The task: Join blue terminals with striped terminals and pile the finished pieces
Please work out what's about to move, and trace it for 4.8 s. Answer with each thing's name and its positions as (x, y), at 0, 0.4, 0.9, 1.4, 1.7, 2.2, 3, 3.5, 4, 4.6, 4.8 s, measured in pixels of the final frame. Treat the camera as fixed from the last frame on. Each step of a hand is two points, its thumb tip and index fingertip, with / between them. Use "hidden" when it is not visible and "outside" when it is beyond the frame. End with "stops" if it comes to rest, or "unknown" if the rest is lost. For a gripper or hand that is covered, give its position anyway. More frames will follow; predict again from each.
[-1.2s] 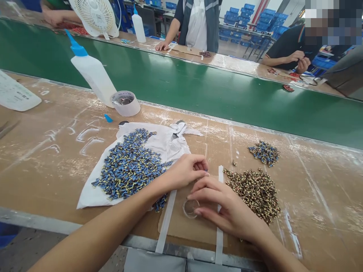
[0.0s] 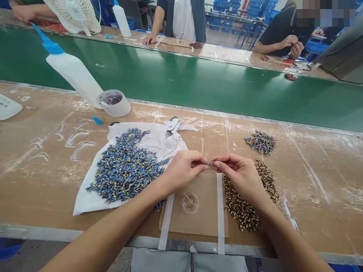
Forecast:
blue terminal: (208, 164) (208, 165) (208, 167) (206, 172) (209, 167) (208, 164) (208, 168) (208, 168) (209, 165) stops
brown and gold striped terminal: (213, 161) (212, 162) (211, 166) (209, 171) (212, 165) (211, 162) (210, 166) (210, 165) (211, 162) stops
left hand: (206, 166)/(207, 168) (207, 165)/(206, 169) (204, 166)/(205, 171) (201, 173)/(201, 177) (208, 169)/(208, 172) (206, 166)/(202, 174) (202, 174)/(207, 179) (203, 173)/(208, 179) (207, 170)/(209, 178) stops
right hand: (215, 164)/(214, 163) (213, 166)/(213, 167) (212, 170)/(213, 172) (209, 174)/(213, 178) (212, 168)/(214, 170) (214, 165)/(213, 164) (210, 169)/(212, 174) (211, 169)/(212, 174) (212, 165)/(212, 167) (212, 165)/(213, 171) (213, 165)/(215, 172)

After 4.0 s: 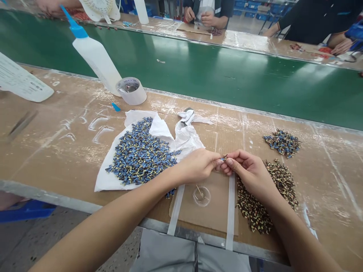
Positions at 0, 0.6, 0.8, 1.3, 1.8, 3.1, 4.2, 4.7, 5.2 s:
thin wooden glue stick: (200, 192) (200, 192) (200, 192) (200, 192) (200, 192) (200, 192) (199, 191) (206, 194) (230, 161)
blue terminal: (222, 159) (223, 159) (224, 159) (222, 160) (287, 137) hidden hidden hidden hidden
brown and gold striped terminal: (225, 156) (225, 157) (226, 157) (224, 158) (290, 135) hidden hidden hidden hidden
blue terminal: hidden hidden hidden hidden hidden hidden (211, 155) (217, 161) (220, 166)
left hand: (220, 164)/(221, 172) (223, 164)/(219, 173) (223, 164)/(220, 174) (221, 165)/(218, 176) (168, 134)/(160, 139) (166, 144)/(164, 146) (212, 156)/(213, 160) (216, 163)/(218, 163) (222, 170)/(223, 170)
right hand: (227, 159)/(225, 162) (227, 159)/(227, 165) (227, 159)/(228, 167) (225, 162)/(227, 169) (290, 134)/(284, 137) (279, 137)/(271, 138) (202, 189)/(201, 192) (210, 189)/(212, 193) (242, 158)/(241, 157)

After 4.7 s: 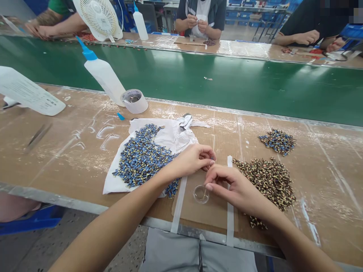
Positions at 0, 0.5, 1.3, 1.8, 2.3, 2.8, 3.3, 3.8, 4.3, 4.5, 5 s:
thin wooden glue stick: (205, 192) (226, 160) (221, 160) (221, 162) (203, 196) (201, 192) stops
brown and gold striped terminal: hidden hidden hidden hidden hidden (233, 159) (231, 159) (225, 156) (221, 157) (221, 157) (219, 161)
left hand: (214, 163)/(216, 163) (219, 169)/(220, 169) (218, 170)/(220, 170) (218, 171)/(219, 171) (216, 167)/(219, 168) (218, 168)/(218, 168) (217, 168)/(217, 169) (219, 166)/(219, 167) (217, 161)/(217, 168) (216, 160)/(215, 165) (214, 161)/(213, 167)
right hand: (208, 186)/(210, 190) (236, 157)/(235, 156) (226, 159)/(225, 159) (227, 160)/(226, 160) (209, 196)/(203, 199) (237, 160)/(238, 165) (233, 160)/(232, 161) (225, 159)/(225, 160) (223, 161)/(221, 161) (223, 161)/(222, 162) (221, 164)/(222, 167)

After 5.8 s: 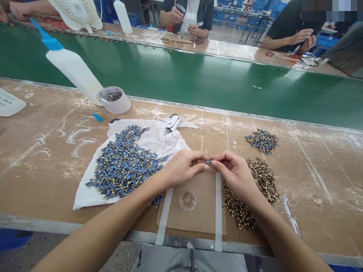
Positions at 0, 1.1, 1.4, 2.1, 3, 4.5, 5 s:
blue terminal: (208, 162) (206, 162) (249, 137) (272, 137) hidden hidden hidden
brown and gold striped terminal: (211, 159) (208, 160) (253, 137) (275, 136) hidden hidden hidden
left hand: (205, 166)/(207, 169) (202, 166)/(203, 174) (172, 152)/(167, 157) (160, 158)/(156, 158) (172, 146)/(172, 151) (197, 159)/(200, 163) (200, 158)/(198, 163)
right hand: (210, 162)/(210, 163) (207, 162)/(210, 168) (251, 140)/(251, 142) (273, 135)/(274, 134) (251, 140)/(248, 136) (181, 198)/(183, 198) unknown

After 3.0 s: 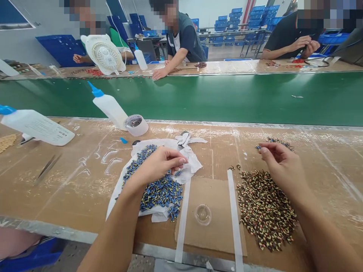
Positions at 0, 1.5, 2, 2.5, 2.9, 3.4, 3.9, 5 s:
thin wooden glue stick: (203, 214) hidden hidden hidden (201, 218) (204, 210) (222, 174) (221, 176)
blue terminal: hidden (210, 173) (205, 168) (206, 167) (209, 173) (211, 171) (218, 180) (217, 181)
left hand: (186, 161)/(187, 165) (209, 172)/(213, 175) (211, 171)/(211, 176) (208, 167)/(209, 170) (212, 173)/(212, 171) (214, 173)/(215, 171) (221, 183)/(224, 183) (220, 186)/(223, 185)
right hand: (262, 150)/(259, 146) (198, 211)/(200, 211) unknown

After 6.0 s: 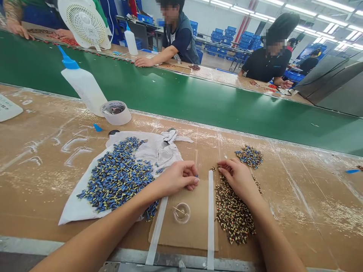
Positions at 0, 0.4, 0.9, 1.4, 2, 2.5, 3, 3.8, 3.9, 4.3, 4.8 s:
brown and gold striped terminal: hidden hidden hidden (215, 170) (214, 169) (209, 169) (202, 174) (198, 180) (198, 182) (200, 177) (200, 174)
left hand: (202, 181)/(196, 179) (202, 180)/(197, 179) (202, 179)/(197, 178) (201, 179)/(197, 178) (200, 178)/(198, 177) (200, 178)/(197, 179) (199, 178)/(198, 184) (191, 181)/(191, 186) (191, 183)/(191, 187) (195, 178)/(196, 182) (194, 176)/(196, 181)
right hand: (222, 168)/(219, 166) (221, 165)/(221, 169) (223, 165)/(219, 167) (222, 171)/(218, 172) (218, 168)/(216, 170) (210, 172)/(209, 173) (203, 176)/(200, 177) (201, 181)/(200, 188) (200, 182)/(200, 189) (201, 178)/(200, 185) (201, 174)/(199, 178)

